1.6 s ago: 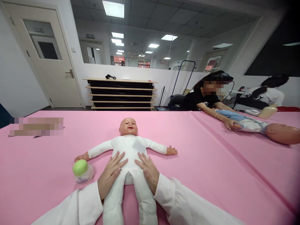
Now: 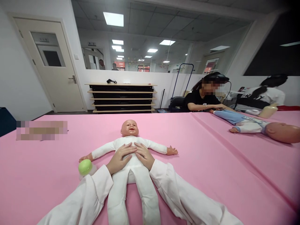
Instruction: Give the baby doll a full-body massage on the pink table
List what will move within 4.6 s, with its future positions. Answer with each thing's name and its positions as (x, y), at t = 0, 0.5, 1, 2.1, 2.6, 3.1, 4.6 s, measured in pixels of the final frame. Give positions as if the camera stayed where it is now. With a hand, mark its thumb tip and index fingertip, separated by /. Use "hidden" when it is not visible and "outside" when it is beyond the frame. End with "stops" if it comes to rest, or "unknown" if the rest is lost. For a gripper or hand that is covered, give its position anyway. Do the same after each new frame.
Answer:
left hand: (132, 154)/(138, 149) (122, 148)/(126, 145) (129, 157)/(134, 151) (126, 149)/(129, 142) (127, 155)/(133, 150) (121, 147)/(124, 142) (126, 150)/(130, 144)
right hand: (134, 152)/(128, 148) (141, 151)/(137, 146) (137, 155)/(132, 147) (137, 152)/(134, 143) (138, 155)/(131, 147) (140, 151)/(138, 142) (139, 159)/(131, 153)

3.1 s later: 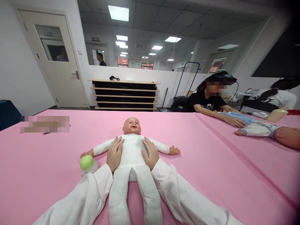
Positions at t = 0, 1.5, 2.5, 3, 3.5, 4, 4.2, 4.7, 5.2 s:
left hand: (123, 144)/(126, 140) (128, 148)/(132, 142) (131, 163)/(140, 162) (130, 149)/(133, 142) (128, 149)/(131, 142) (128, 149)/(132, 143) (126, 148)/(131, 141) (116, 144)/(114, 137) (120, 144)/(122, 137)
right hand: (142, 150)/(141, 140) (141, 158)/(133, 152) (143, 148)/(138, 140) (141, 158)/(133, 151) (137, 156)/(131, 148) (145, 146)/(143, 138) (148, 144)/(148, 139) (151, 144)/(151, 138) (146, 146)/(145, 138)

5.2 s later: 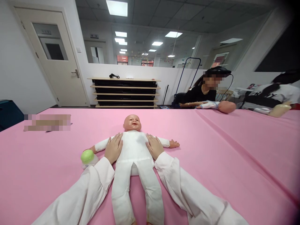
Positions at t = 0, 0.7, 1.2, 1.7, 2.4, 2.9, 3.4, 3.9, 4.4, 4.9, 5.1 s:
left hand: (121, 141)/(123, 134) (115, 142)/(115, 137) (116, 144)/(116, 135) (115, 145)/(116, 136) (113, 147)/(114, 135) (116, 146)/(117, 137) (117, 148)/(118, 138) (117, 147)/(118, 138) (116, 147)/(116, 136) stops
right hand: (146, 142)/(145, 135) (149, 142)/(146, 135) (149, 142)/(148, 136) (149, 146)/(152, 140) (150, 144)/(149, 135) (149, 145)/(151, 140) unknown

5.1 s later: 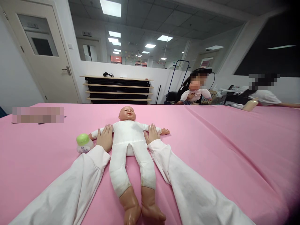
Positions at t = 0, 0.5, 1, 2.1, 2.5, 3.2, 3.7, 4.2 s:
left hand: (112, 135)/(112, 126) (109, 136)/(107, 126) (112, 135)/(112, 127) (111, 134)/(112, 127) (111, 134)/(112, 128) (123, 161)/(129, 147) (116, 177)/(127, 170) (121, 170)/(129, 158)
right hand: (145, 134)/(147, 130) (146, 134)/(148, 130) (143, 134)/(145, 130) (136, 164)/(127, 151) (135, 189)/(123, 177) (135, 189)/(127, 183) (136, 186)/(128, 183) (136, 186)/(128, 182)

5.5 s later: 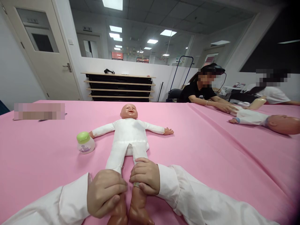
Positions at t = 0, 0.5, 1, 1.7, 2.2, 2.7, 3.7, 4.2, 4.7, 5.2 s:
left hand: (118, 196)/(130, 190) (123, 173)/(133, 164) (118, 175)/(128, 164) (115, 201)/(129, 190) (123, 167)/(131, 160) (125, 190)/(132, 191) (125, 186)/(131, 190) stops
right hand: (137, 186)/(129, 182) (136, 187)/(129, 182) (137, 186)/(129, 183) (139, 187)/(128, 180) (138, 167)/(131, 150) (140, 205)/(132, 186) (138, 195)/(131, 185) stops

